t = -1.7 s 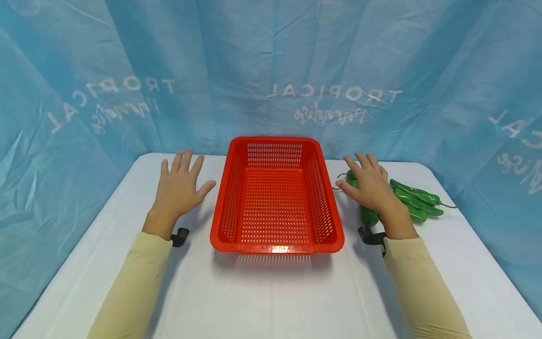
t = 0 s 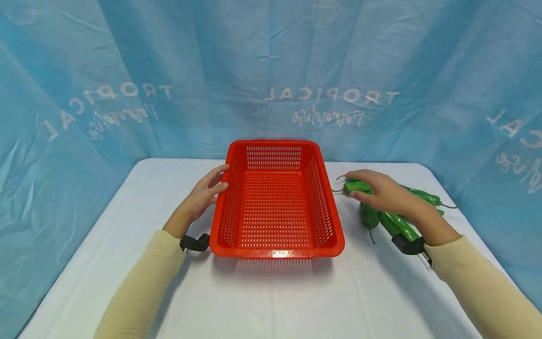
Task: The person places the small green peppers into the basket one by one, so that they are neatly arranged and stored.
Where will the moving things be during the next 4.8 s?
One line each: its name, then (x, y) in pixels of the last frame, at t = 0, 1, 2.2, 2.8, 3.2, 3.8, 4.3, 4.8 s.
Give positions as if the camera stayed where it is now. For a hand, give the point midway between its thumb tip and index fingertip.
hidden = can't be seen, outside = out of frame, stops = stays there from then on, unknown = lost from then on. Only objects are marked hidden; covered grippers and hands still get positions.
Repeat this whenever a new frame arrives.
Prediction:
small green pepper: (398, 226) (398, 226) (398, 226) (398, 229) (398, 230) (414, 216) (405, 201) (388, 184)
right hand: (349, 187) (386, 196) (393, 221) (392, 224) (393, 225) (410, 213) (403, 198) (386, 183)

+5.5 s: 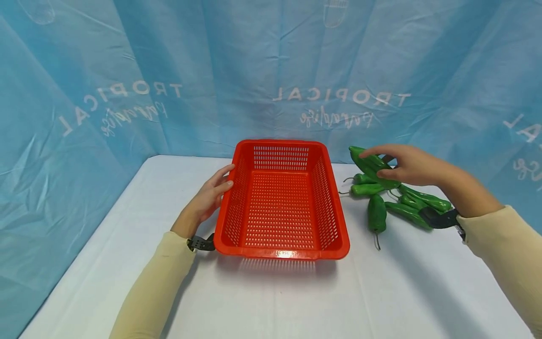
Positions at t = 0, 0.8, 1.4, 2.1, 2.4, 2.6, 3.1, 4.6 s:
small green pepper: (373, 167) (343, 171) (315, 174) (283, 186) (278, 187) (274, 191) (274, 200) (279, 225)
right hand: (371, 167) (340, 169) (310, 173) (278, 184) (272, 186) (269, 190) (267, 198) (272, 224)

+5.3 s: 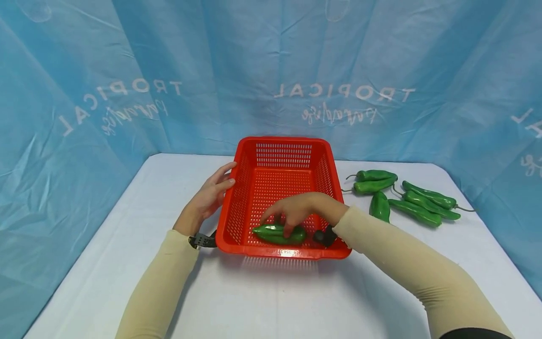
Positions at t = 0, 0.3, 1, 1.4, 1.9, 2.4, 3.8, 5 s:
right hand: (273, 233) (273, 237) (276, 243) (276, 242) (284, 204) (305, 181) (385, 193) (380, 201)

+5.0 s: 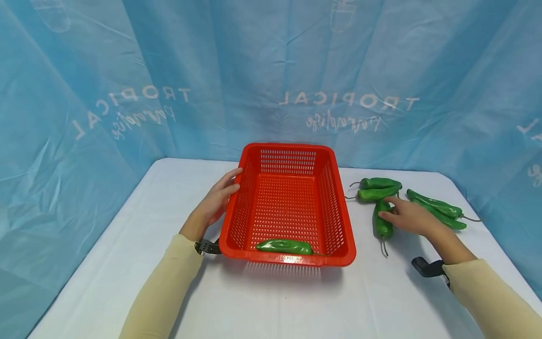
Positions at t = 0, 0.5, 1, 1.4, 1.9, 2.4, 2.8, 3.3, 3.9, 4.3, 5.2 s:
small green pepper: (383, 218) (382, 217) (382, 216) (375, 217) (377, 222) (374, 221) (374, 224) (376, 221) (383, 199) (378, 188) (361, 172)
right hand: (384, 208) (383, 206) (381, 217) (374, 219) (373, 220) (370, 220) (371, 222) (373, 219) (381, 198) (379, 188) (361, 172)

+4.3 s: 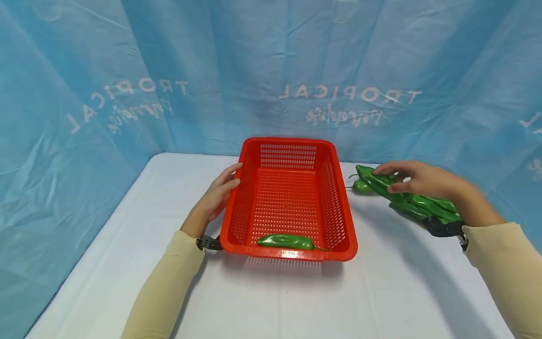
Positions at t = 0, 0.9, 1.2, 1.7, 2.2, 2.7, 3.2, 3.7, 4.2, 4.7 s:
small green pepper: (381, 184) (364, 168) (359, 166) (335, 168) (314, 178) (298, 189) (288, 197) (285, 207) (282, 214) (284, 221)
right hand: (381, 183) (363, 168) (357, 165) (334, 168) (311, 178) (295, 189) (285, 197) (281, 208) (279, 214) (282, 222)

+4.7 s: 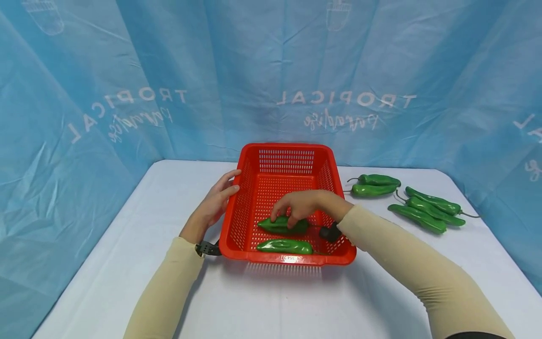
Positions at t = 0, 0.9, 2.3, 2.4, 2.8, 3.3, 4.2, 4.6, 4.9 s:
right hand: (281, 226) (280, 232) (318, 185) (325, 183) (351, 180) (385, 187) (412, 213) (413, 217) (409, 217)

